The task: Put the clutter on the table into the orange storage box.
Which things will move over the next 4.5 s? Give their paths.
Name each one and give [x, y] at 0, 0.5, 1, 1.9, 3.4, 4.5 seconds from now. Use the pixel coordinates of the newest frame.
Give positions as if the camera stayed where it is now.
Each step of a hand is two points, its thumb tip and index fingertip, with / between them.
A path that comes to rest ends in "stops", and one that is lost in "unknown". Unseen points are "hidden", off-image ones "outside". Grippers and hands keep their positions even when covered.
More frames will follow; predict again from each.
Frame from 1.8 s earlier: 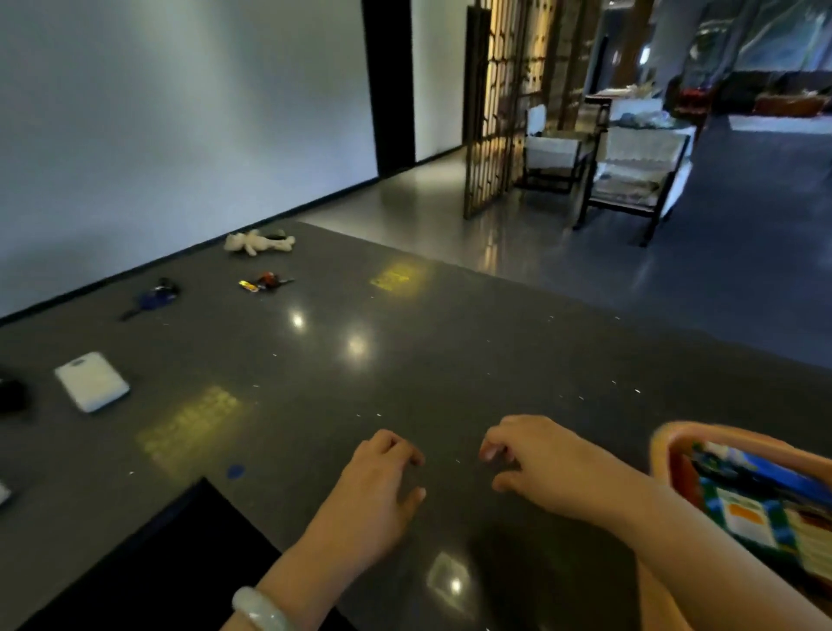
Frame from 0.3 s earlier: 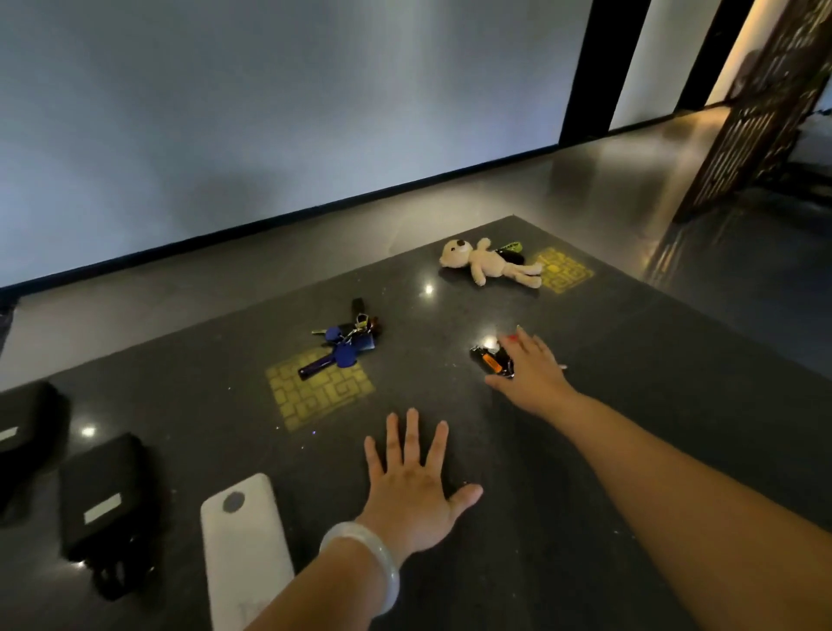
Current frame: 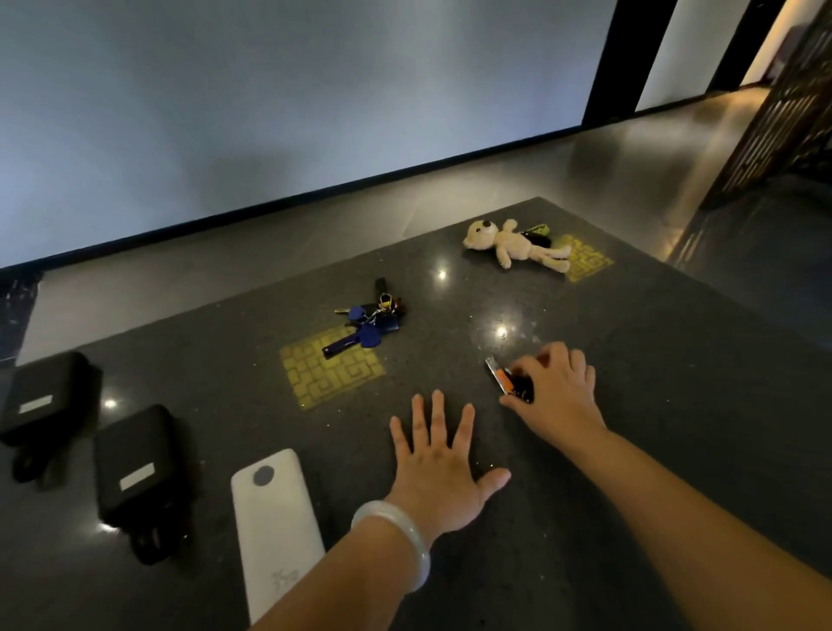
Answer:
key bunch with orange tag: [515, 381] [511, 395] [523, 416] hidden hidden hidden
key bunch with blue fobs: [370, 320] [364, 315] [435, 394] outside hidden hidden
left hand: [506, 469]/[472, 400] [420, 331]/[401, 288] [455, 433]/[465, 397] outside unknown
right hand: [500, 396]/[512, 359] [502, 408]/[510, 375] [510, 422]/[513, 395] unknown

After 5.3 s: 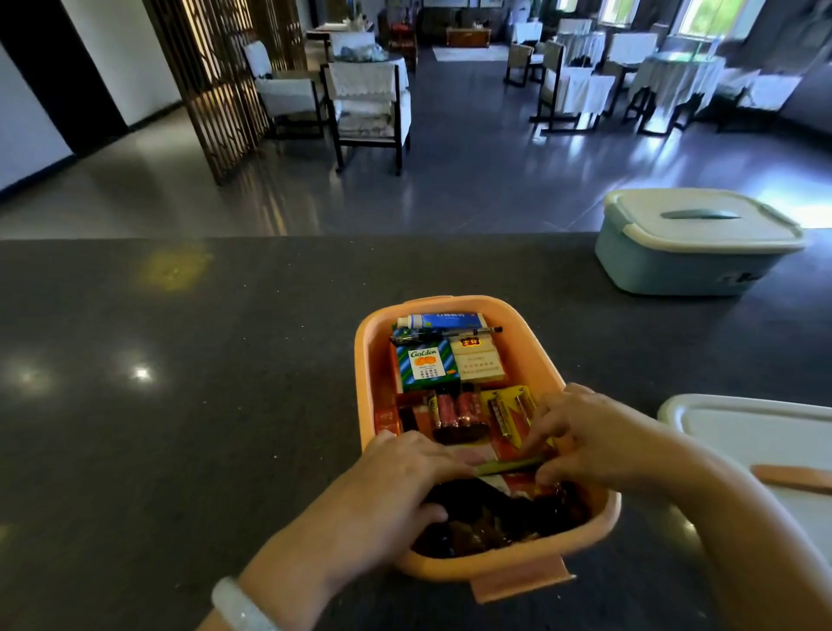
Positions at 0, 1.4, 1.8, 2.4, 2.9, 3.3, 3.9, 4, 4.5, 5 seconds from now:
key bunch with blue fobs: [465, 507] [445, 511] stops
left hand: [460, 507]/[503, 459] [458, 497]/[464, 463] [458, 492]/[462, 459] [381, 432]/[386, 408] [35, 454]/[44, 434] outside outside outside outside outside
right hand: [527, 479]/[510, 460] [508, 477]/[491, 456] [504, 480]/[492, 462] [421, 402]/[415, 399] [112, 385]/[107, 386] outside outside outside outside outside

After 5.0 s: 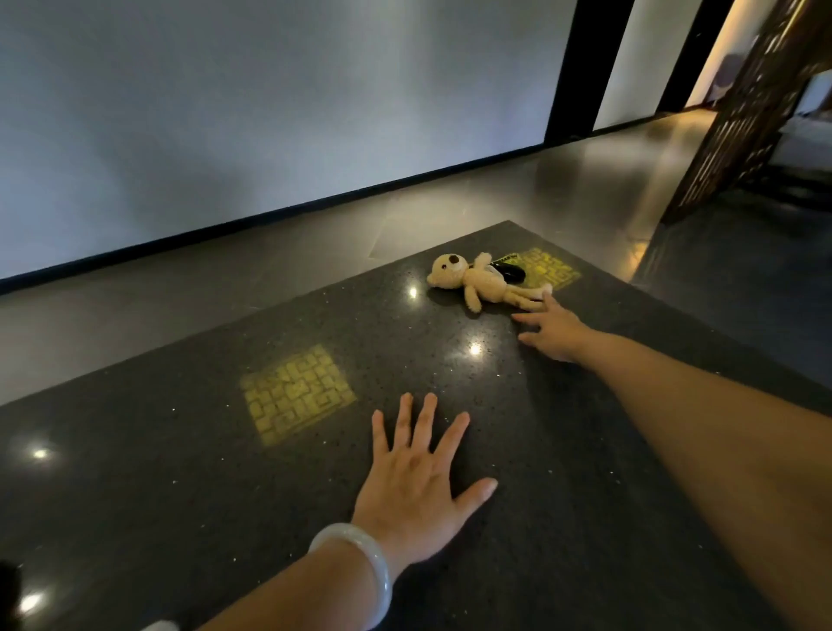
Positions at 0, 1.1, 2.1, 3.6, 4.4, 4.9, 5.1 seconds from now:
teddy bear keychain: [485, 282] [569, 390] hidden hidden hidden hidden hidden
right hand: [518, 334]/[511, 313] [544, 422]/[557, 367] unknown

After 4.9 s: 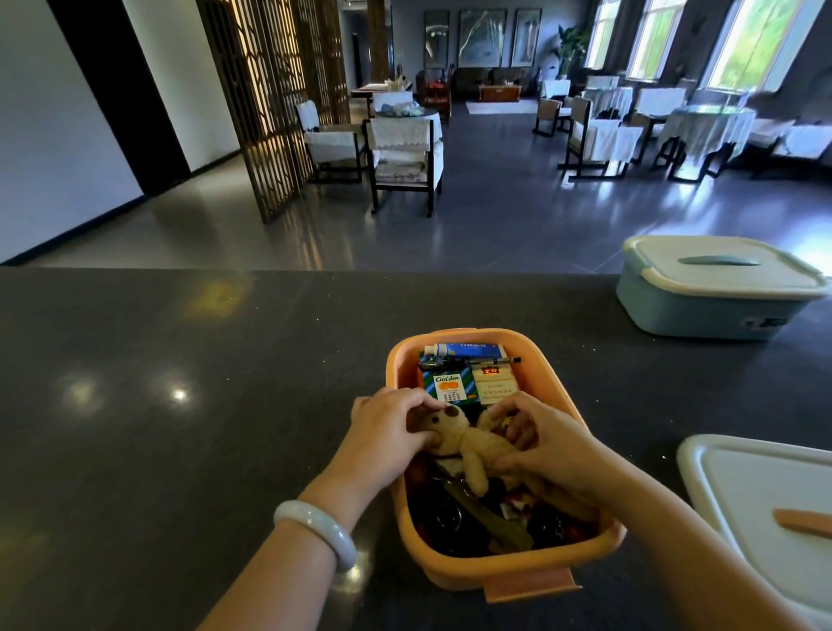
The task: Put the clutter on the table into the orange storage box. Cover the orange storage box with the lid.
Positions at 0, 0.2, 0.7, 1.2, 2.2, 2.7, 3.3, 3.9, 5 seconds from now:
white lid with orange handle: [774, 518] [774, 518] [774, 518] [774, 518] [774, 518] [809, 550] [777, 508] [770, 512] [457, 416]
left hand: [443, 430]/[450, 397] [448, 435]/[459, 397] [492, 453]/[490, 407] [478, 448]/[487, 397] [776, 496]/[748, 439] [782, 516]/[718, 462] [728, 424]/[707, 374] [704, 433]/[674, 389] [400, 394]/[372, 367]
right hand: [492, 462]/[487, 416] [492, 463]/[485, 417] [482, 452]/[474, 411] [483, 448]/[473, 403] [830, 467]/[803, 421] outside outside outside/[830, 449] [535, 373]/[538, 366]

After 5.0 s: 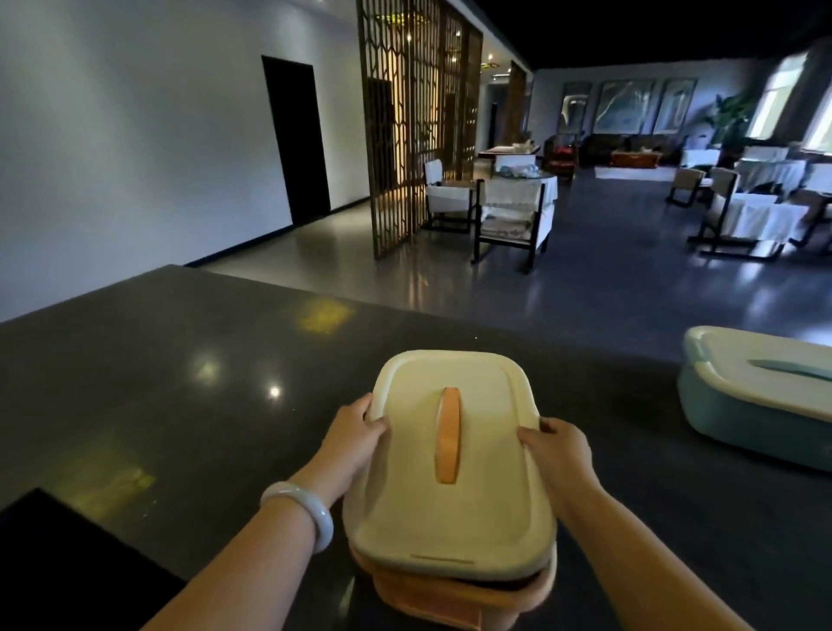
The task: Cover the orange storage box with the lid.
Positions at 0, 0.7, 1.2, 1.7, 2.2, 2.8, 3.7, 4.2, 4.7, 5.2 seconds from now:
orange storage box: [455, 583] [455, 583] [455, 583] [455, 583] [455, 583] [467, 604] outside [521, 617] outside outside
white lid with orange handle: [449, 455] [468, 479] [464, 476] [467, 475] [465, 476] [478, 500] [528, 551] [528, 537] [530, 543] [531, 545]
left hand: [388, 415]/[377, 390] [390, 431]/[381, 407] [391, 436]/[383, 411] [392, 434]/[378, 409] [392, 435]/[379, 407] [396, 465]/[380, 435] [378, 495]/[389, 485] [410, 548]/[388, 487] [412, 543]/[395, 486] [412, 546]/[392, 481]
right hand: [516, 431]/[522, 426] [531, 464]/[541, 443] [440, 504]/[443, 469] outside/[429, 503] [425, 606]/[435, 502] [444, 449]/[465, 425] [431, 489]/[432, 450] [423, 478]/[437, 430] stops

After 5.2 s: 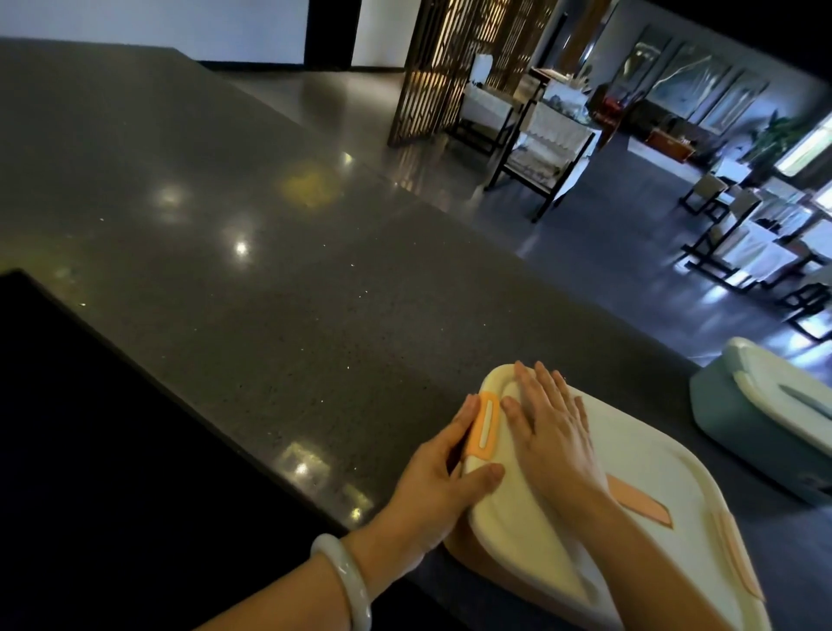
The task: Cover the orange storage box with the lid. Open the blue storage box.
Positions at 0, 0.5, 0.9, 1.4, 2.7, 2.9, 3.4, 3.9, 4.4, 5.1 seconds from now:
orange storage box: [553, 566] [579, 582] [576, 568] [580, 453] [610, 356] stops
white lid with orange handle: [608, 497] [611, 500] [605, 492] [617, 400] [632, 319] stops
blue storage box with lid: [770, 419] [770, 419] [770, 419] [770, 419] [770, 419] [770, 419] [767, 423] [793, 488] [728, 532] [452, 404]
left hand: [507, 469]/[477, 397] [508, 419]/[486, 389] [533, 428]/[504, 364] [559, 341]/[547, 307] [714, 347]/[711, 322] [784, 388]/[777, 362] [771, 391]/[752, 355] [802, 455]/[778, 412] [718, 496]/[696, 436] [369, 372]/[374, 309]
right hand: [506, 400]/[521, 358] [558, 428]/[568, 394] [710, 540]/[732, 501] [712, 443]/[734, 426] [799, 389]/[815, 380] outside outside outside outside [586, 450]/[598, 431]

